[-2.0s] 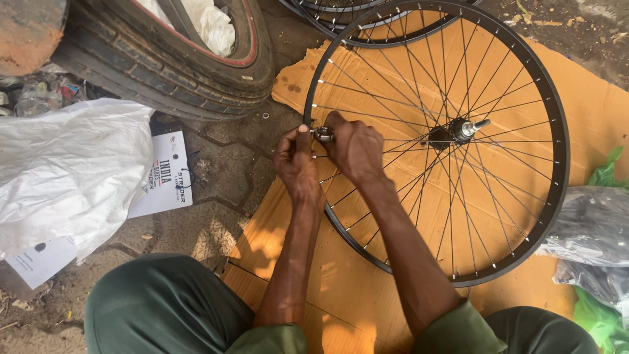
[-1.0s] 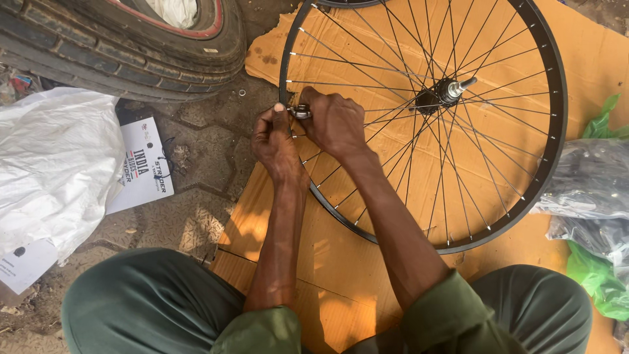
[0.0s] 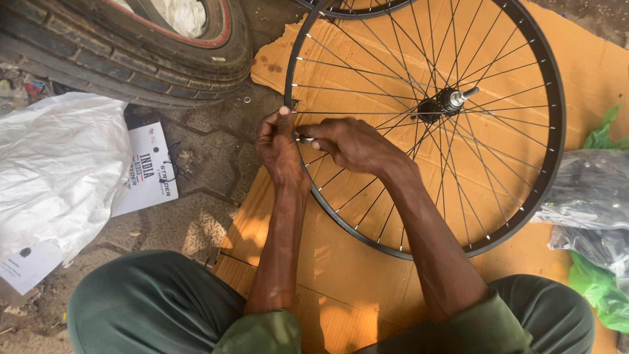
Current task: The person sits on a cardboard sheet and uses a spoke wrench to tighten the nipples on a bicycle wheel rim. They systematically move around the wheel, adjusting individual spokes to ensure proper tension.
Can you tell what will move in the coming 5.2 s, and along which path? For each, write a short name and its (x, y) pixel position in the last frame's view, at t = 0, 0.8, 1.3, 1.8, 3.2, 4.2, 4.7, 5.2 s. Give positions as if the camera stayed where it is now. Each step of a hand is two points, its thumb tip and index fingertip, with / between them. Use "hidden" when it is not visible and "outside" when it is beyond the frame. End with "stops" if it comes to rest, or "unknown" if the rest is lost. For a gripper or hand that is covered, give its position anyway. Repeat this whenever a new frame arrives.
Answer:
round silver spoke wrench: (306, 139) (305, 137) (305, 139) (304, 138) (303, 122) (302, 120) (297, 121) (296, 120)
left hand: (283, 109)/(291, 113) (282, 108)/(289, 113) (283, 108)/(288, 112) (282, 108)/(288, 112) (282, 109)/(288, 125) (280, 111)/(285, 126) stops
right hand: (313, 148)/(300, 135) (315, 161)/(319, 141) (305, 147)/(308, 141) (305, 144)/(311, 139) (308, 132)/(302, 113) (305, 137)/(307, 123) (300, 121)/(307, 122) (298, 122)/(310, 120)

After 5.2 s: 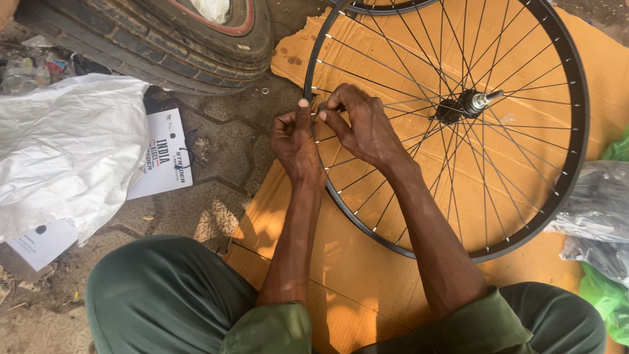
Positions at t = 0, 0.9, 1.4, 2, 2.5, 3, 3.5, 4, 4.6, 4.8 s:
round silver spoke wrench: (319, 114) (325, 138) (328, 140) (332, 142) (331, 143) (328, 135) (337, 117) (330, 117) (326, 115) (322, 118)
right hand: (322, 117)/(334, 116) (322, 150)/(327, 141) (326, 151)/(331, 130) (330, 148)/(333, 136) (337, 151)/(336, 142) (329, 148)/(342, 145) (337, 129)/(334, 105) (322, 137)/(333, 117) (323, 124)/(336, 115) (326, 123)/(338, 113)

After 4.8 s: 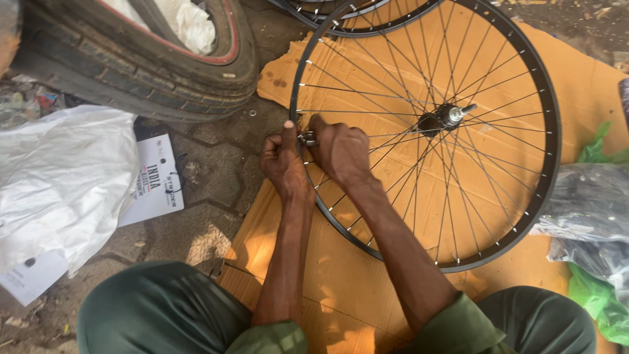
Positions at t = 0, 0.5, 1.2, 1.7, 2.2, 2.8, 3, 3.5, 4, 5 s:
round silver spoke wrench: (308, 138) (306, 139) (305, 124) (304, 126) (308, 124) (306, 126) (311, 129) (304, 127) (312, 147) (319, 150)
left hand: (288, 123)/(292, 143) (288, 121)/(292, 142) (289, 126)/(297, 121) (291, 128)/(294, 121) (291, 128)/(295, 122) (291, 129)/(295, 122) (292, 130)/(295, 124) (291, 130)/(296, 129) (283, 126)/(290, 155) (290, 129)/(294, 156)
right hand: (313, 142)/(323, 132) (312, 150)/(316, 146) (307, 133)/(300, 122) (299, 133)/(303, 115) (303, 135)/(317, 120) (304, 141)/(315, 134) (314, 143)/(322, 133) (302, 139)/(315, 135) (318, 158)/(309, 140) (314, 159)/(321, 150)

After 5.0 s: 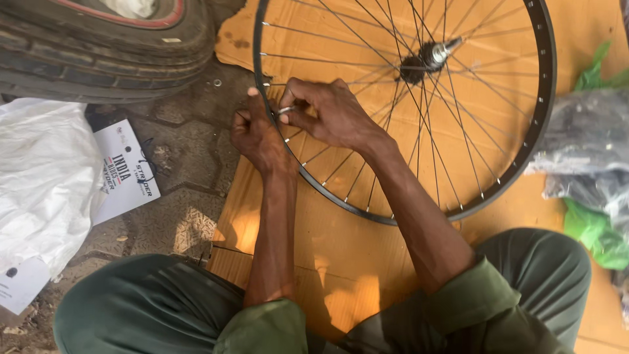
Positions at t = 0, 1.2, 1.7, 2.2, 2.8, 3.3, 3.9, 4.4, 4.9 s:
round silver spoke wrench: (286, 110) (284, 103) (281, 100) (281, 99) (281, 96) (282, 98) (277, 102) (278, 102) (275, 98)
left hand: (251, 91)/(261, 121) (245, 80)/(254, 116) stops
right hand: (282, 122)/(288, 110) (284, 120)/(295, 90) (280, 114)/(283, 93) (277, 116)/(285, 100) (279, 112)/(291, 98) (278, 105)/(286, 102) (282, 117)/(290, 106) (280, 103)/(284, 90) (277, 116)/(293, 104)

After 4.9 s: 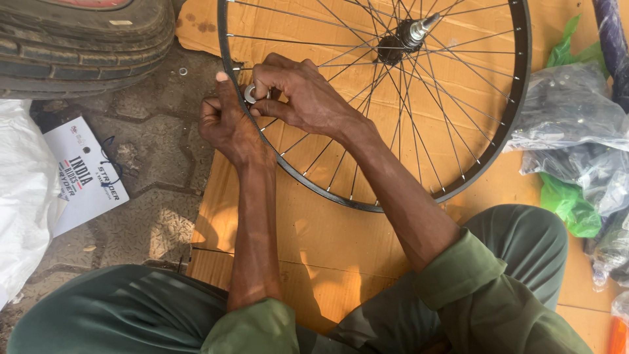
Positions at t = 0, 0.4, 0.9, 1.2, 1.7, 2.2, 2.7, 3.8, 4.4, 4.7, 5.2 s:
round silver spoke wrench: (252, 93) (256, 53) (254, 86) (244, 80) (249, 86) (255, 85) (256, 87) (252, 90) (259, 75) (256, 44) (255, 78)
left hand: (220, 77)/(234, 113) (226, 77)/(237, 83) (219, 74)/(230, 90) (221, 73)/(236, 93) (221, 80)/(237, 101) (222, 78)/(239, 94) (225, 78)/(241, 93) (227, 80)/(238, 99) (228, 76)/(242, 89) (227, 79)/(240, 84) (223, 77)/(236, 81)
right hand: (255, 113)/(271, 100) (254, 74)/(253, 39) (260, 99)/(260, 83) (245, 98)/(251, 92) (245, 95)/(258, 75) (260, 100)/(264, 79) (259, 101)/(263, 81) (245, 94)/(264, 89) (253, 88)/(267, 77) (255, 43)/(275, 42) (258, 97)/(250, 60)

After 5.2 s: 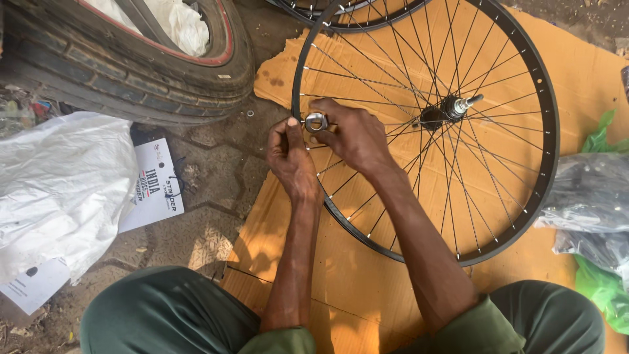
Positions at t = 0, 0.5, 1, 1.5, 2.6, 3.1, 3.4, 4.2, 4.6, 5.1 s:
left hand: (290, 118)/(299, 122) (292, 121)/(302, 125) (294, 122)/(302, 125) (292, 121)/(300, 123) (294, 123)/(299, 132) stops
right hand: (315, 137)/(314, 107) (318, 133)/(327, 116) (319, 126)/(325, 115) (319, 132)/(327, 113) (317, 142)/(313, 125) (313, 141)/(318, 131) stops

